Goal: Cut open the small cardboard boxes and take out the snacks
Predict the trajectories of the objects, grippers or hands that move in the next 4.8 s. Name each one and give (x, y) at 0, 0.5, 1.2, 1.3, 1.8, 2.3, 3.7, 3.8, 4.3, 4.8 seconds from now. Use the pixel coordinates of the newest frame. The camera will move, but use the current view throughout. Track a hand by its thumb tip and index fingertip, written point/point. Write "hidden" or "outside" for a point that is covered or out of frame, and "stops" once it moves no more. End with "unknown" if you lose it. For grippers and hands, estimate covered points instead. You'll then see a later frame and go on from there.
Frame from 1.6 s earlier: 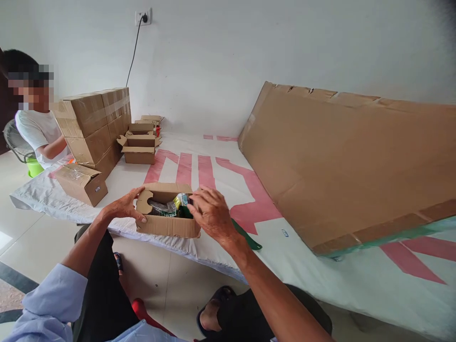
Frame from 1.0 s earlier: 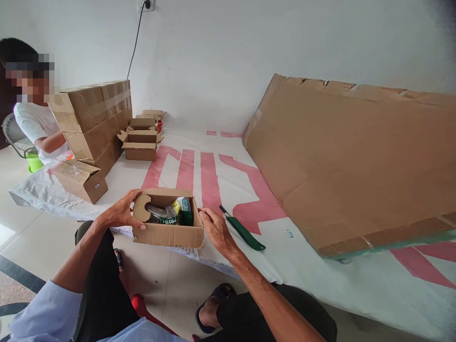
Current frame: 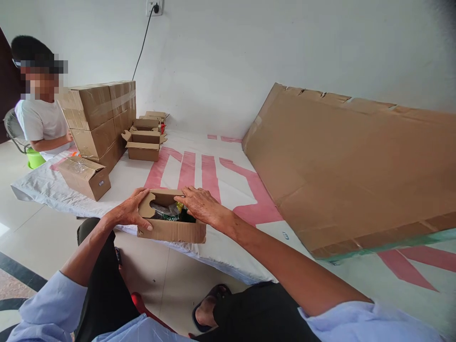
green and clear snack bag: (172, 210) (167, 213) (183, 204) (188, 199) (202, 200) (174, 172) (166, 170) (166, 170) (168, 171) (170, 168)
left hand: (153, 232)/(153, 190) (152, 233)/(153, 190) (151, 230)/(155, 194) (152, 230)/(155, 195) (164, 214)/(174, 185) (168, 196)/(163, 185) (159, 177)/(159, 181) (160, 177)/(159, 181) (161, 178)/(160, 182) (162, 180)/(163, 181)
right hand: (191, 206)/(182, 205) (180, 208)/(176, 213) (187, 177)/(182, 187) (192, 170)/(188, 180) (187, 160)/(180, 173) (209, 164)/(206, 152) (172, 182)/(168, 183) (172, 182)/(168, 182) (174, 183)/(168, 183) (172, 187)/(172, 182)

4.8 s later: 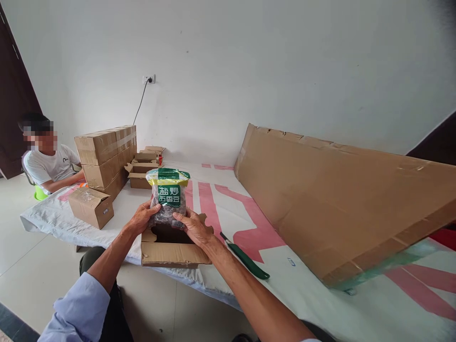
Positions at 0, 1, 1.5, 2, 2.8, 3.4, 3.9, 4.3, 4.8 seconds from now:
green utility knife: (246, 258) (246, 258) hidden hidden (235, 246) stops
small cardboard box: (175, 245) (157, 214) (143, 207) (141, 194) (138, 193) (143, 186) stops
green and clear snack bag: (168, 195) (212, 196) (157, 183) (141, 177) hidden hidden hidden hidden hidden
small taped cardboard box: (91, 207) (91, 207) (91, 207) (91, 207) (91, 207) (123, 213) (121, 210) (119, 208) (122, 204)
left hand: (164, 205)/(165, 207) (143, 228)/(150, 231) (132, 219)/(135, 223) (134, 202)/(138, 203) (144, 204)/(136, 207) (156, 201)/(159, 202) unknown
right hand: (173, 212)/(173, 208) (214, 210)/(217, 210) (166, 196)/(170, 194) (157, 181)/(156, 178) (232, 244)/(234, 243) unknown

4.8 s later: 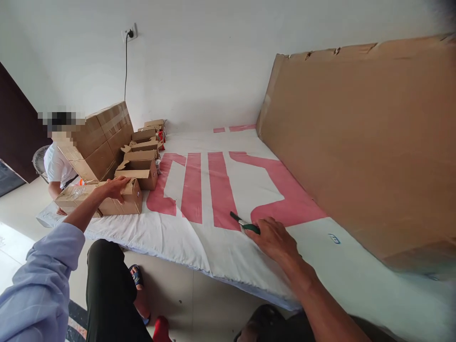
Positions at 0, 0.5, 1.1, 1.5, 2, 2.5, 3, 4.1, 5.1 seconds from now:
green utility knife: (247, 226) (249, 224) (248, 227) (253, 233) (246, 225) (202, 230) (193, 216) (155, 221) (155, 217)
small taped cardboard box: (120, 197) (151, 218) (175, 229) (176, 231) (177, 236) (172, 237) (170, 239) stops
left hand: (122, 203)/(132, 181) (160, 228)/(169, 199) (150, 213)/(153, 207) (144, 214)/(145, 211) (146, 222)/(144, 219) (143, 223)/(141, 219) (144, 222)/(146, 220) (145, 224)/(150, 220) (146, 223)/(151, 217)
right hand: (249, 228)/(253, 232) (248, 227)/(251, 229) (247, 230)/(250, 229) (257, 238)/(261, 235) (251, 228)/(254, 234) (215, 231)/(216, 240) (208, 219)/(211, 219) (173, 217)/(182, 220) (175, 212)/(182, 221)

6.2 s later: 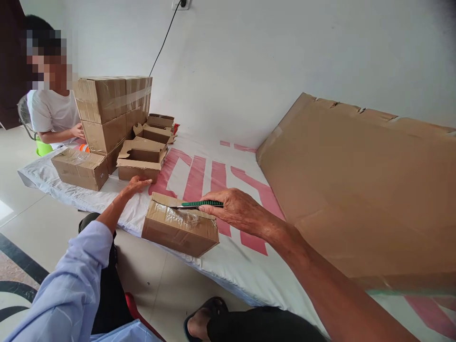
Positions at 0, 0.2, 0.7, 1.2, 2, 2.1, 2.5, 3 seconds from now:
green utility knife: (199, 204) (199, 205) (200, 207) (197, 208) (203, 206) (202, 204) (207, 210) (219, 214)
right hand: (203, 206)/(200, 213) (203, 207)/(201, 214) (203, 208)/(200, 214) (200, 209)/(195, 212) (207, 207)/(204, 213) (207, 207)/(204, 211) (216, 212)/(212, 217) (223, 215)/(218, 221)

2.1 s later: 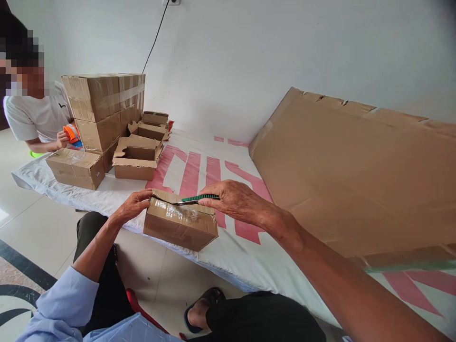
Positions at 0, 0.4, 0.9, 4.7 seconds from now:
green utility knife: (197, 199) (202, 204) (213, 207) hidden
left hand: (150, 207)/(164, 200) (150, 206)/(164, 201) (149, 206)/(165, 200) (160, 237)/(162, 193)
right hand: (201, 200)/(198, 205) (210, 205)/(207, 211) (216, 208)/(213, 214) unknown

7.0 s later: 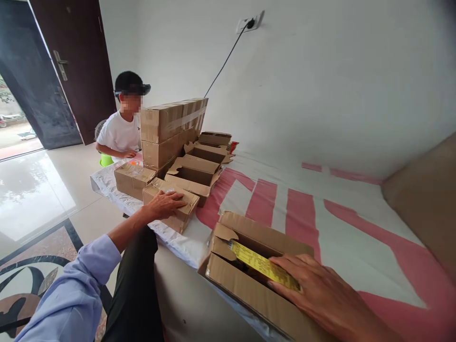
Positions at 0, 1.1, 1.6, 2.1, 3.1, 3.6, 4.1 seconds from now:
yellow snack box: (262, 265) hidden hidden (277, 270) (310, 264) (326, 250) (294, 235)
left hand: (174, 215)/(187, 207) (139, 184)/(141, 183) (144, 184)/(144, 184) (184, 203)/(191, 198) (246, 243)/(248, 216) (277, 248)/(281, 212) (270, 211)/(264, 199)

